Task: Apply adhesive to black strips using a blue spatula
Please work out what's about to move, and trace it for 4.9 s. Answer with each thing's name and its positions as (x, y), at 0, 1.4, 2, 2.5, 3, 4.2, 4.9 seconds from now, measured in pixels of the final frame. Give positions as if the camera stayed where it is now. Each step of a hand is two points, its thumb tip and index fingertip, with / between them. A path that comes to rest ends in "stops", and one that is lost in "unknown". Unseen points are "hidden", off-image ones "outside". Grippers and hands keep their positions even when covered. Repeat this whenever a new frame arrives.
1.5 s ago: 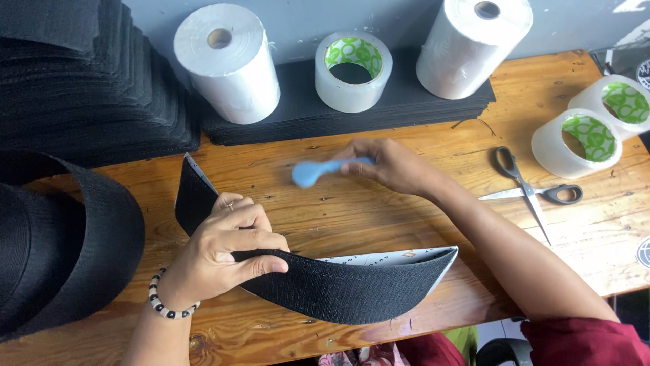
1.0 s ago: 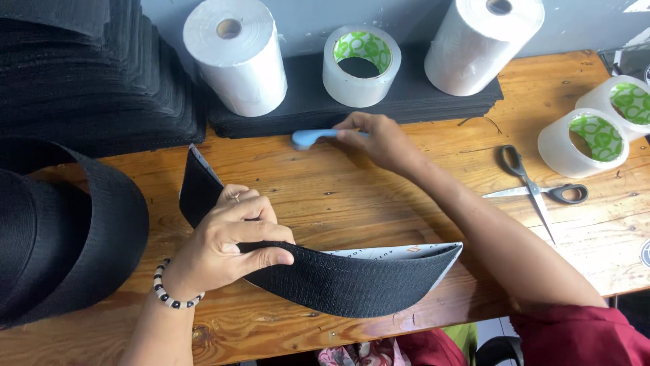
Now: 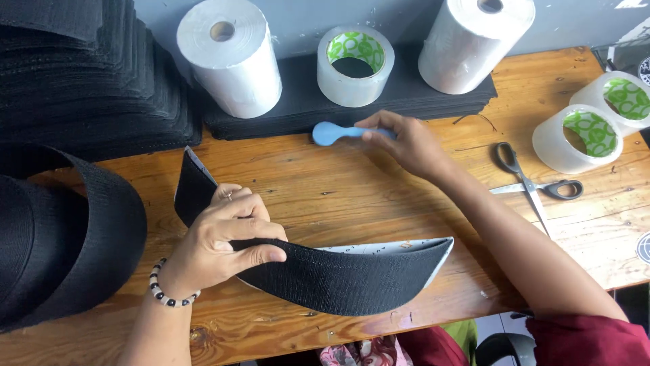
light blue plastic spatula brush: (349, 132) (445, 211) (437, 202) (417, 160) (397, 160) (378, 184) (420, 147)
black fabric strip with white backing: (300, 274) (283, 247) (286, 215) (302, 203) (299, 197) stops
left hand: (286, 255)/(283, 243) (251, 224)/(252, 213) (292, 190)/(284, 181) (311, 191)/(307, 168) (323, 214)/(309, 166) (322, 215)/(311, 163) (319, 211)/(332, 182)
right hand: (364, 136)/(359, 132) (466, 197)/(457, 205) (473, 200)/(456, 202) (425, 166)/(428, 157) (418, 141)/(409, 147) (391, 169)/(375, 177) (442, 124)/(421, 141)

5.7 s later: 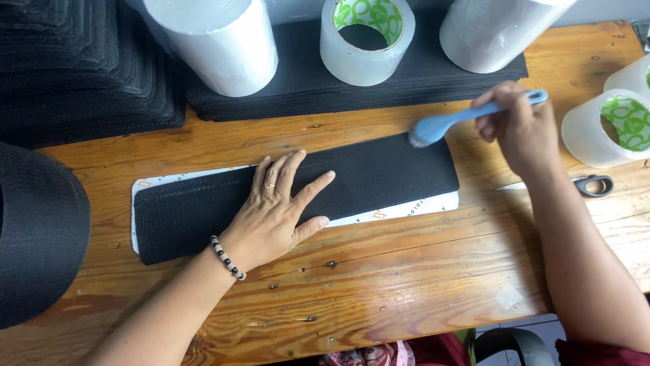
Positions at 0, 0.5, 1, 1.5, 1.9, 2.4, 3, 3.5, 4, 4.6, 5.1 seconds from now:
light blue plastic spatula brush: (469, 115) (470, 112) (470, 116) (461, 135) (469, 145) (471, 122) (450, 148) (473, 173) (464, 159) (448, 176) (454, 161)
black fabric strip with white backing: (297, 196) (297, 196) (297, 196) (297, 196) (297, 196) (297, 196) (286, 200) (278, 207) stops
left hand: (325, 220)/(332, 173) (326, 220)/(332, 174) (327, 222)/(315, 153) (323, 223)/(300, 151) (320, 223)/(300, 151) (318, 226)/(300, 152) (329, 230)/(327, 176) (336, 227)/(326, 176) (330, 232)/(337, 185) (335, 231)/(350, 186) (335, 232)/(351, 188)
right hand: (501, 93)/(479, 108) (503, 90)/(478, 107) (499, 91)/(477, 109) (481, 107)/(462, 127) (487, 115)/(472, 138) (497, 92)/(475, 114) (469, 116)/(449, 141) (469, 120)/(465, 165) (474, 113)/(457, 153) (447, 140)/(442, 173) (466, 123)/(455, 153)

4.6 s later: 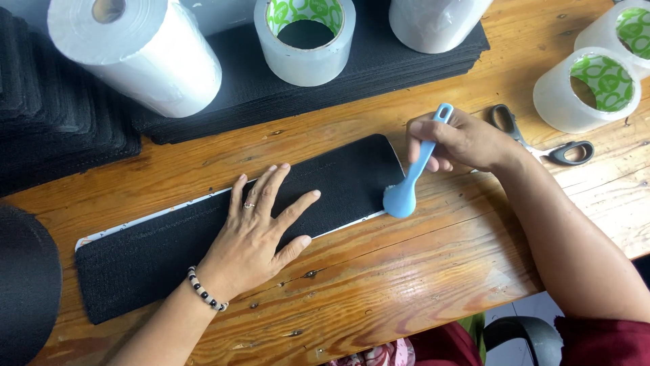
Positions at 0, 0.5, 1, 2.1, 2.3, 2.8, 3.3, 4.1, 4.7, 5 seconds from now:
light blue plastic spatula brush: (418, 165) (423, 148) (382, 130) (411, 122) (415, 118) (413, 115) (407, 134) (415, 131) (412, 132) (409, 140)
right hand: (412, 128)/(412, 163) (429, 107)/(423, 140) (402, 100)/(382, 121) (442, 87)/(416, 113) (447, 83)/(421, 109) (445, 84)/(427, 107) (433, 96)/(413, 124) (437, 94)/(421, 121) (436, 94)/(419, 122) (430, 100)/(415, 129)

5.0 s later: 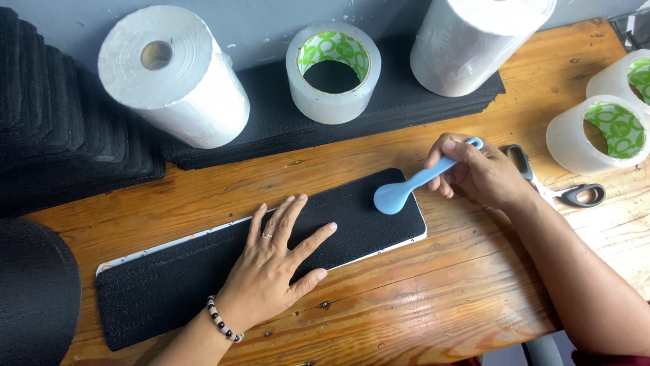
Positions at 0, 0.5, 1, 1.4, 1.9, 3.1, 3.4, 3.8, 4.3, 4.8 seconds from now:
light blue plastic spatula brush: (424, 177) (422, 177) (426, 170) (415, 195) (409, 188) (435, 154) (428, 164) (423, 164) (431, 169) (444, 197)
right hand: (446, 141)/(429, 167) (444, 141)/(429, 167) (450, 137)/(432, 163) (431, 159)/(417, 187) (430, 154)/(412, 181) (462, 125)/(441, 150) (457, 131)/(432, 158) (447, 134)/(423, 158) (456, 134)/(436, 159) (447, 158)/(441, 192)

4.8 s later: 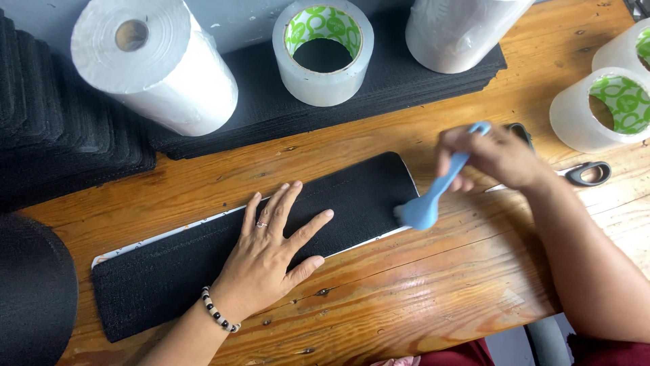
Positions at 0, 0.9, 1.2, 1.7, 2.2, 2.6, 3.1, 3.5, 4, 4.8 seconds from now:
light blue plastic spatula brush: (444, 180) (428, 139) (390, 165) (383, 172) (410, 147) (444, 126) (442, 122) (458, 120) (436, 152) (438, 187)
right hand: (447, 139)/(441, 175) (456, 103)/(432, 130) (410, 141)/(389, 159) (404, 153)/(384, 168) (432, 117)/(409, 141) (475, 88)/(450, 117) (471, 90)/(447, 115) (489, 85)/(463, 114) (455, 110)/(438, 142) (438, 144)/(437, 181)

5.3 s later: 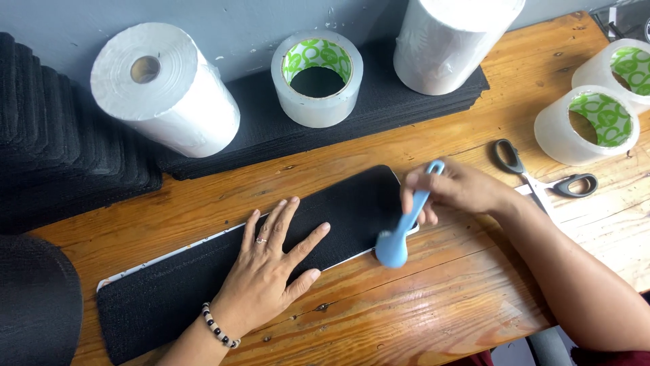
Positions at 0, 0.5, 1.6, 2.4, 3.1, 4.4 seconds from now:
light blue plastic spatula brush: (409, 217) (399, 220) (375, 182) (430, 144) (379, 178) (407, 159)
left hand: (319, 272)/(328, 225) (319, 272)/(328, 226) (320, 271)/(328, 225) (313, 274)/(311, 220) (316, 271)/(315, 217) (316, 265)/(306, 218)
right hand: (408, 180)/(407, 214) (401, 186)/(397, 217) (393, 165)/(375, 176) (456, 109)/(436, 137) (402, 163)/(380, 173) (432, 130)/(411, 152)

